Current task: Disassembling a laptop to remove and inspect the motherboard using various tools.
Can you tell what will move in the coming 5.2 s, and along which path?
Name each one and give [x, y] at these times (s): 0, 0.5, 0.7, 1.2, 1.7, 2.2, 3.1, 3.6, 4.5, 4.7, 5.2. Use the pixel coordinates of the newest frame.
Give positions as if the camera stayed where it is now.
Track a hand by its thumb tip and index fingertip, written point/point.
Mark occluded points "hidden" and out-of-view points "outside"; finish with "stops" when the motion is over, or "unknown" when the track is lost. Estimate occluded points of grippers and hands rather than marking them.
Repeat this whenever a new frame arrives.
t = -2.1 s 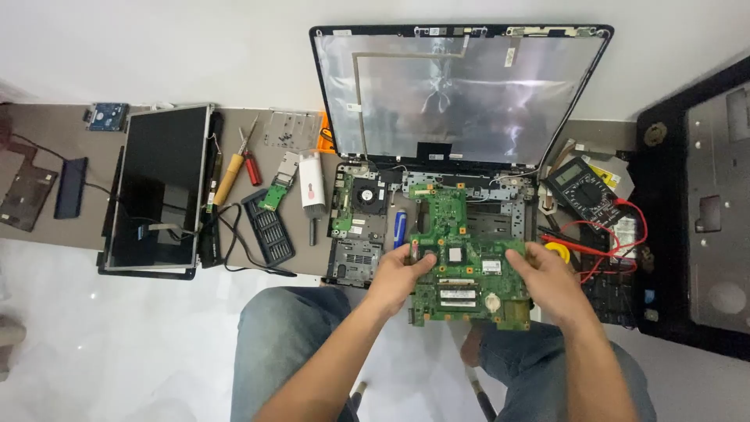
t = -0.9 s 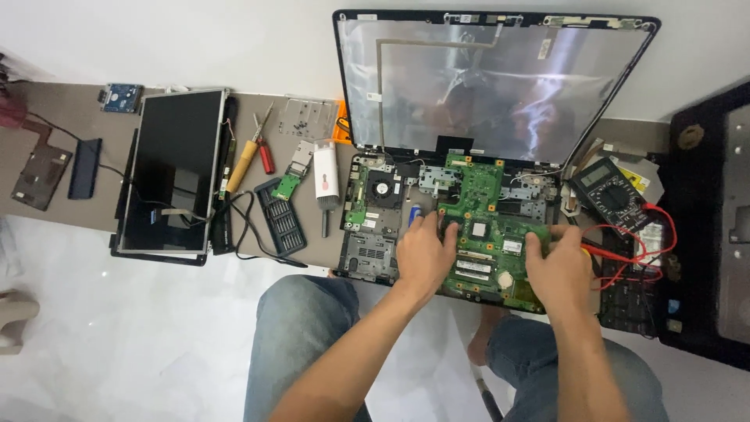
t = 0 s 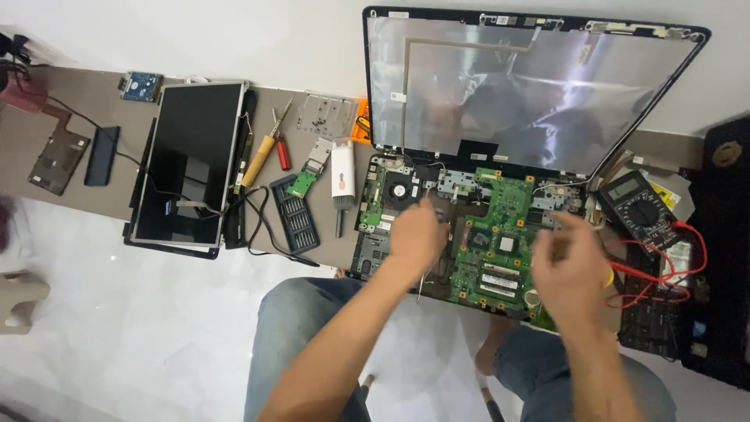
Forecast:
blue-handled screwdriver: [427, 246] [405, 209] [386, 184] [391, 186] [390, 185] hidden hidden hidden hidden hidden hidden
left hand: [443, 227]/[425, 210] [414, 182]/[391, 185] [394, 169]/[377, 162] [400, 179]/[390, 169] [398, 179]/[388, 169] [416, 188]/[399, 192] [430, 190]/[415, 181] [420, 192]/[414, 183] [414, 192]/[410, 192] [421, 191]/[412, 194] [418, 196]/[412, 187]
right hand: [543, 239]/[558, 217] [433, 237]/[438, 238] [432, 237]/[433, 229] [419, 240]/[418, 223] [415, 245]/[414, 221] [417, 242]/[415, 219] [409, 200]/[414, 188] [419, 203]/[420, 216] [417, 208]/[420, 211] [418, 203]/[420, 214] [427, 205]/[421, 215]

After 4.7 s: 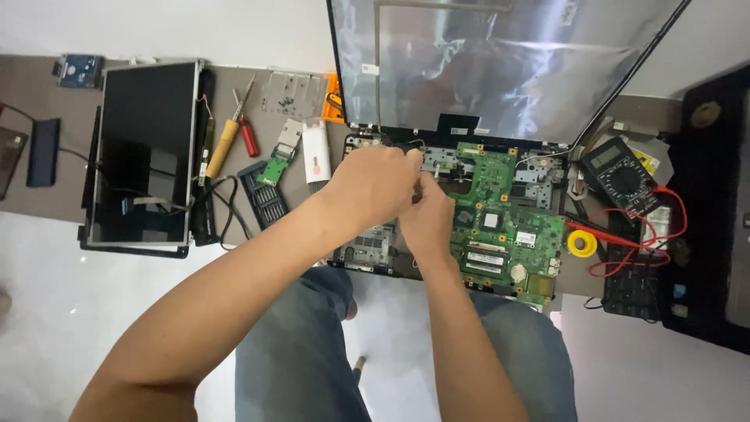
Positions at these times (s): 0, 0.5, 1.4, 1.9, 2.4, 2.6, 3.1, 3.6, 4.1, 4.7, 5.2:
blue-handled screwdriver: hidden hidden hidden hidden hidden hidden [379, 176] [347, 255] [324, 237] [330, 156] [326, 162]
left hand: [403, 169]/[394, 174] [401, 175]/[394, 166] [399, 173]/[406, 161] [404, 185]/[418, 161] [402, 176]/[397, 156] [399, 170]/[391, 157] [366, 171]/[358, 159] [325, 214]/[331, 238] [294, 208]/[304, 225] [316, 161]/[311, 150] [307, 166]/[300, 158]
right hand: [401, 183]/[404, 194] [410, 184]/[404, 195] [416, 185]/[401, 184] [422, 186]/[433, 196] [415, 178]/[403, 191] [420, 179]/[413, 169] [427, 192]/[416, 202] [345, 150]/[361, 174] [346, 114]/[353, 134] [386, 194]/[382, 174] [382, 194]/[383, 189]

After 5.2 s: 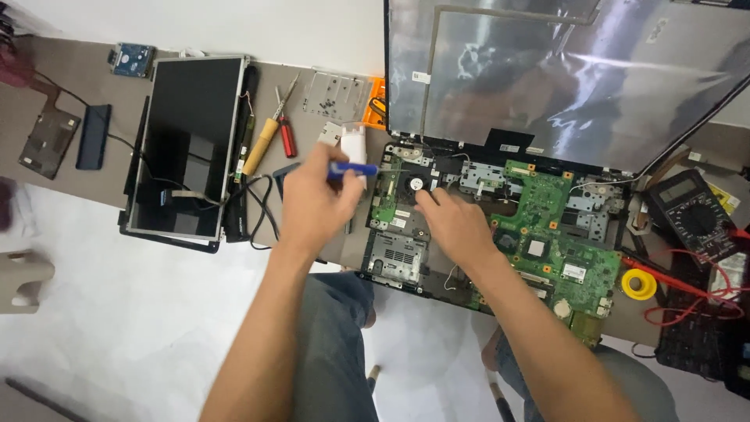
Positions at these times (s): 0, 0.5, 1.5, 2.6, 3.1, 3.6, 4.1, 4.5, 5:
blue-handled screwdriver: [370, 171] [361, 181] [349, 172] [345, 171] [323, 176] [333, 177] [324, 176] stops
black cooling fan: [417, 184] [415, 179] [413, 180] [439, 191] [521, 232] [599, 230] [585, 227] stops
left hand: [351, 174]/[344, 164] [332, 186]/[332, 181] [317, 180]/[319, 178] [312, 175]/[319, 177] [299, 161]/[309, 182] [298, 168]/[313, 179] [289, 173]/[287, 170] [289, 170]/[267, 158] [316, 163]/[294, 133]
right hand: [420, 205]/[421, 200] [422, 201]/[418, 194] [418, 199]/[422, 195] [432, 205]/[441, 199] [559, 229]/[508, 203] [581, 252]/[628, 210] [490, 223]/[491, 212] [389, 210]/[395, 204] [390, 213]/[402, 203]

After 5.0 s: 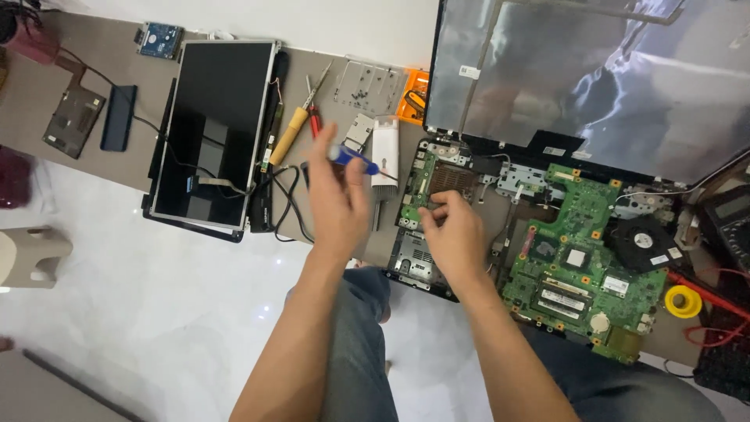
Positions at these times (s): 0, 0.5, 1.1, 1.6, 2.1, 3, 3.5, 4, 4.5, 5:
blue-handled screwdriver: [369, 166] [388, 189] [390, 190] [394, 193] [401, 197] [400, 199] [393, 205] [395, 196] stops
left hand: [358, 157]/[337, 125] [387, 189]/[373, 155] [394, 191]/[384, 162] [403, 198]/[391, 174] [429, 185]/[390, 199] [419, 200]/[413, 176] [411, 199]/[407, 174] [406, 197]/[404, 172] [410, 199]/[409, 175] [410, 198]/[412, 178]
right hand: [424, 212]/[436, 202] [427, 213]/[434, 207] [427, 212]/[434, 206] [426, 214]/[435, 207] [403, 213]/[403, 213] [417, 213]/[410, 217] [411, 217]/[408, 223] [414, 219]/[409, 212] stops

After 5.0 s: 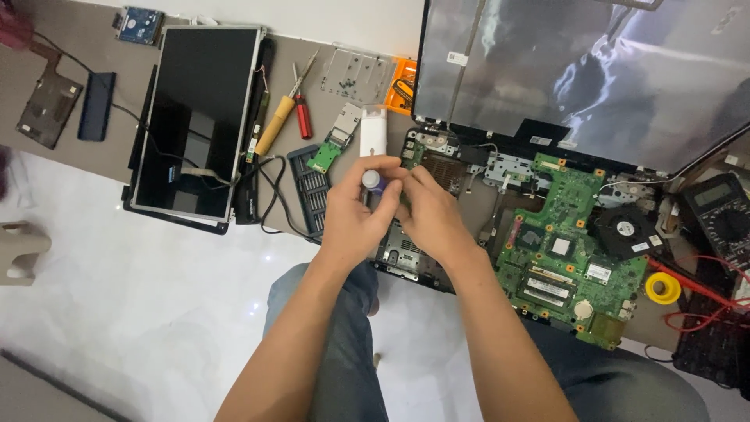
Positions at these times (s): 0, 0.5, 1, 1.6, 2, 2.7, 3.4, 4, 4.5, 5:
blue-handled screwdriver: [379, 184] [365, 188] [353, 185] [318, 185] [340, 220] [377, 208] [376, 208] [373, 209] [406, 220] [536, 289]
narrow green port circuit board: [410, 162] [410, 162] [410, 162] [410, 162] [410, 162] [411, 175] [412, 177] [426, 183] [607, 233] hidden
left hand: [397, 184]/[399, 163] [384, 171]/[390, 162] [318, 147]/[324, 143] [269, 157]/[273, 147] [325, 161]/[334, 166] [394, 205]/[386, 203] [394, 207]/[377, 198] [393, 207]/[379, 201] [428, 222]/[414, 222] [636, 315]/[637, 261]
right hand: [400, 203]/[396, 201] [409, 186]/[390, 187] [405, 199]/[397, 204] [375, 71]/[375, 76] [424, 189]/[434, 180] [409, 190]/[427, 181] [425, 192]/[424, 191] [436, 201]/[433, 204] [595, 270]/[585, 232] [628, 319]/[629, 267]

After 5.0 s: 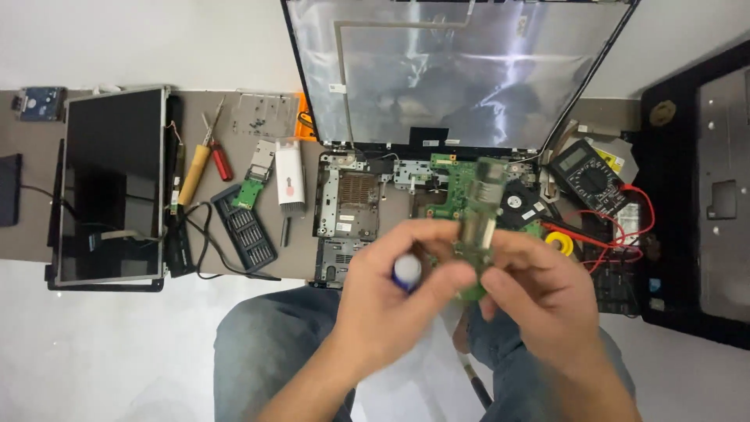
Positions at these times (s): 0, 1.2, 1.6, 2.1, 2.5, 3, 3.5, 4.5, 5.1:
blue-handled screwdriver: [405, 274] [383, 221] stops
narrow green port circuit board: [479, 229] [487, 277] [498, 263] [576, 236] [566, 232] [578, 222] [592, 241] [580, 260] [573, 258]
white cleaning brush: [289, 177] [289, 177] [285, 157] [431, 220] [475, 240] [466, 234] [422, 217] [474, 270] [476, 264]
left hand: [468, 278]/[462, 233] [352, 202]/[341, 207] [300, 163]/[267, 154] [450, 253]/[443, 193] [519, 269]/[493, 204] [516, 230]/[472, 188] [472, 214]/[420, 176] [540, 273]/[486, 211] [541, 273]/[493, 214]
right hand: [492, 283]/[485, 239] [514, 275]/[462, 252] [519, 264]/[480, 244] [564, 237]/[523, 232] [556, 243]/[536, 244] [546, 253]/[540, 233] [580, 255]/[548, 246] [569, 263]/[539, 257] [560, 264]/[536, 254]

